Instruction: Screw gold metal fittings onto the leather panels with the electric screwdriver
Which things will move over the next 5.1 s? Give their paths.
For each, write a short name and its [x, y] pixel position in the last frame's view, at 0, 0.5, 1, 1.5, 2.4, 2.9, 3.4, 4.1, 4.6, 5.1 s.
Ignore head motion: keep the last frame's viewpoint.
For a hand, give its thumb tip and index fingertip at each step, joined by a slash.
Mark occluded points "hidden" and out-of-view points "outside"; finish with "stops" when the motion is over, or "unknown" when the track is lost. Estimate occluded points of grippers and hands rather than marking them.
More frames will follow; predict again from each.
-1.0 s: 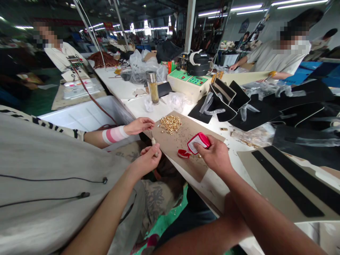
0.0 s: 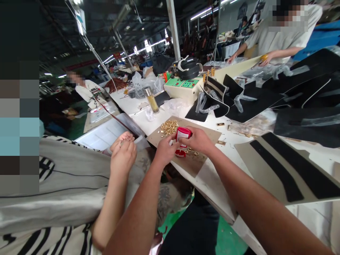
red glue bottle with white label: [184, 135] [182, 137] [182, 137] [182, 137] [183, 137] [183, 137] [183, 136] [184, 135] [184, 133] [178, 124]
left hand: [166, 130]/[169, 130] [181, 142]/[180, 138] [180, 142]/[180, 137] [181, 142]/[181, 138] [185, 139]/[182, 137] [184, 139]/[181, 137] [183, 139]/[181, 137] [186, 139]/[181, 135] [185, 137]/[180, 133] [180, 122]/[182, 125]
right hand: [181, 139]/[181, 136] [181, 141]/[179, 136] [180, 140]/[178, 135] [180, 140]/[179, 136] [182, 139]/[181, 134] [182, 138]/[181, 135] [182, 138]/[181, 135] [182, 137]/[182, 132] [182, 136]/[181, 129] [218, 126]/[213, 127]

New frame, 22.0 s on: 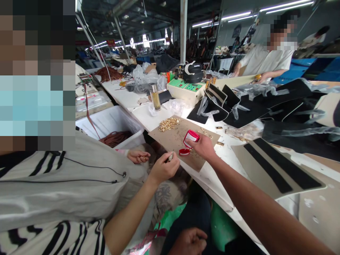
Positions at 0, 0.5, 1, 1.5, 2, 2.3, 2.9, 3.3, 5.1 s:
left hand: [175, 154]/[174, 156] [176, 144]/[181, 147] [168, 150]/[169, 149] [180, 151]/[183, 156] [191, 158]/[189, 162] [190, 158]/[189, 162] [202, 151]/[199, 139] [191, 145]/[194, 137] unknown

